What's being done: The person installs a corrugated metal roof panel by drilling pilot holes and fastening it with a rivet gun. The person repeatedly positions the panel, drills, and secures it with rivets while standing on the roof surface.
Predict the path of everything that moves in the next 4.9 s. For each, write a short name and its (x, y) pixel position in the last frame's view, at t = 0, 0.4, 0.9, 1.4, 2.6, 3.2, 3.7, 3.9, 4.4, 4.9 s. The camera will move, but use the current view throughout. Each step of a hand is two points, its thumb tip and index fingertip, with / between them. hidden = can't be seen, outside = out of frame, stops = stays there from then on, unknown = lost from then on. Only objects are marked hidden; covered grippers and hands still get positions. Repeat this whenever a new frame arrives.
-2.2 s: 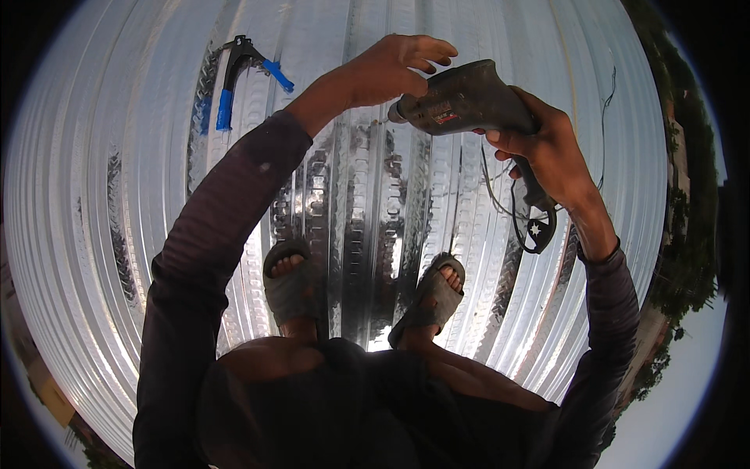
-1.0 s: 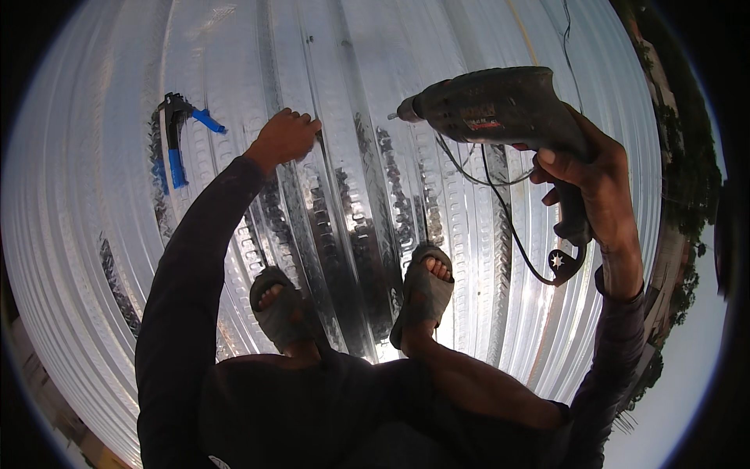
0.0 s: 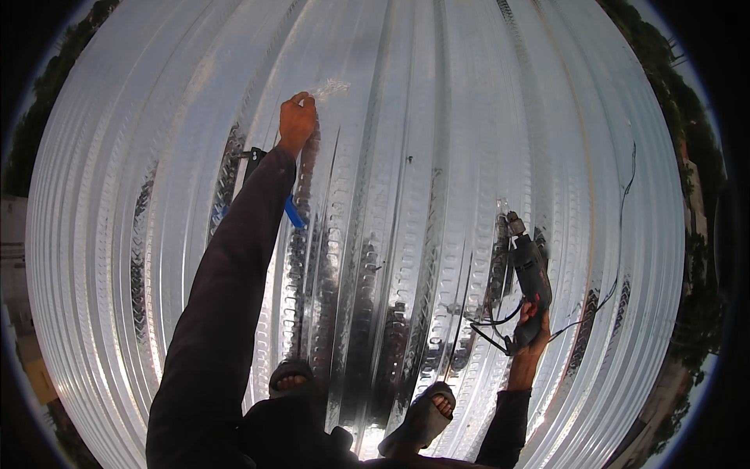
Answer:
black corded electric drill: (531, 272) (519, 271) (517, 271) (520, 273) (519, 276) (517, 274) (516, 275) (505, 279) stops
bunch of silver rivets: (328, 89) (322, 87) (331, 100) (337, 143) (335, 147) (316, 167) stops
single silver rivet: hidden hidden hidden hidden hidden (301, 162) (290, 171) (353, 250) (373, 268) (390, 255)
left hand: (310, 98)/(307, 96) (315, 100)/(309, 91) (322, 116)/(321, 109) (328, 149)/(324, 143) (330, 148)/(323, 149) (312, 164)/(309, 163) (296, 174)/(293, 173) (353, 250)/(353, 242) (370, 276)/(372, 271) (308, 261)/(308, 258)
right hand: (547, 308)/(538, 295) (536, 314)/(528, 304) (518, 310)/(507, 311) (511, 312)/(506, 315) (507, 314)/(508, 311) (508, 309)/(507, 310) (510, 305)/(519, 302) (462, 284)/(467, 275) (376, 267)/(377, 270) (394, 251)/(395, 250)

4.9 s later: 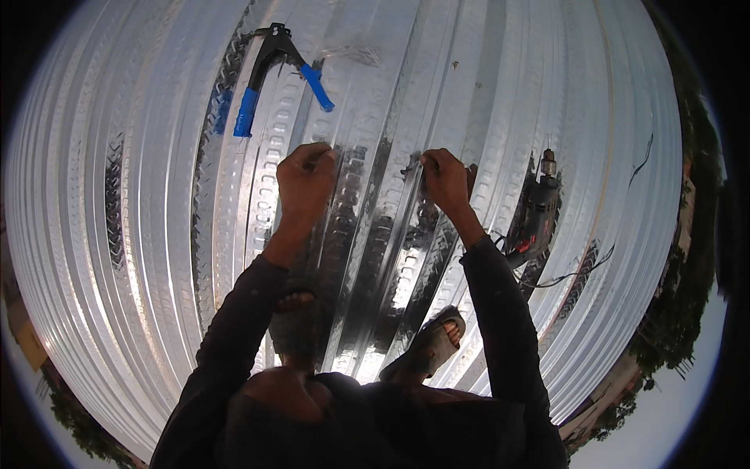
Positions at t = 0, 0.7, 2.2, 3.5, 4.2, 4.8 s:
blue-handled rivet gun: (277, 52) (277, 49) (447, 194) (446, 190) (426, 194) (427, 191)
left hand: (332, 155)/(330, 151) (265, 104)/(254, 93) (421, 165)/(422, 163) (421, 164)/(423, 164) (415, 236)/(430, 260) (415, 241)/(431, 253)
right hand: (424, 158)/(425, 158) (394, 144)/(402, 125) (460, 213)/(457, 197) (466, 204)/(462, 196) (413, 212)/(435, 212) (407, 211)/(430, 214)

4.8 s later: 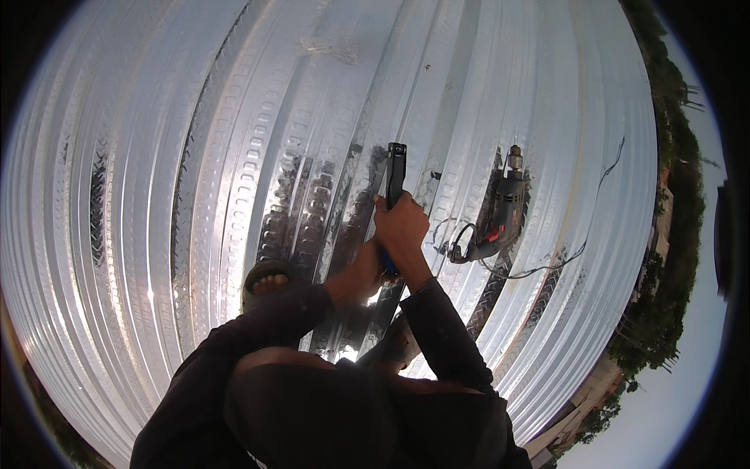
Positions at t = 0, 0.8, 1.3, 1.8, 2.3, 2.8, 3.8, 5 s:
blue-handled rivet gun: (396, 179) (398, 176) (414, 173) (494, 175) (469, 185) (458, 191) (418, 199) (415, 198)
bunch of silver rivets: (328, 50) (328, 50) (328, 50) (328, 50) (328, 50) (328, 50) (328, 50) (354, 211)
left hand: (385, 228)/(400, 241) (383, 221)/(403, 239) (385, 221)/(396, 238) (387, 154)/(384, 151) (387, 145)/(386, 135) (382, 168)/(368, 163) (372, 147)/(375, 138) (348, 217)/(346, 211)
right hand: (377, 199)/(399, 203) (376, 198)/(397, 202) (410, 196)/(430, 205) (485, 216)/(488, 229) (459, 227)/(467, 236) (451, 229)/(457, 237) (420, 227)/(431, 232) (517, 224)/(506, 215)

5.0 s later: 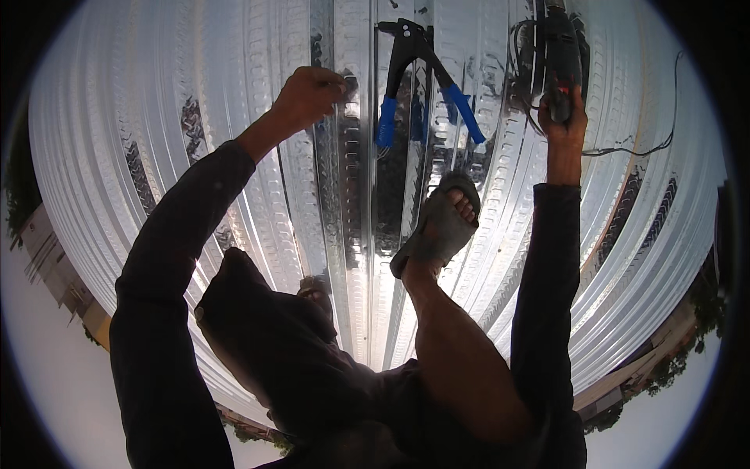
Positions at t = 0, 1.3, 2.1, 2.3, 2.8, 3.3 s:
black corded electric drill: (561, 53) (537, 368) (380, 331) (378, 332) (413, 383) (442, 379)
bunch of silver rivets: (348, 86) (300, 109) (312, 149) stops
left hand: (339, 93)/(342, 89) (311, 147)/(307, 127) (378, 295)/(408, 305) (381, 304)/(409, 312) (349, 228)/(354, 221) (405, 117)/(398, 96)
right hand: (578, 84)/(562, 73) (533, 401)/(537, 384) (421, 353)/(445, 332) (418, 358)/(447, 339) (421, 416)/(465, 405) (451, 400)/(481, 389)

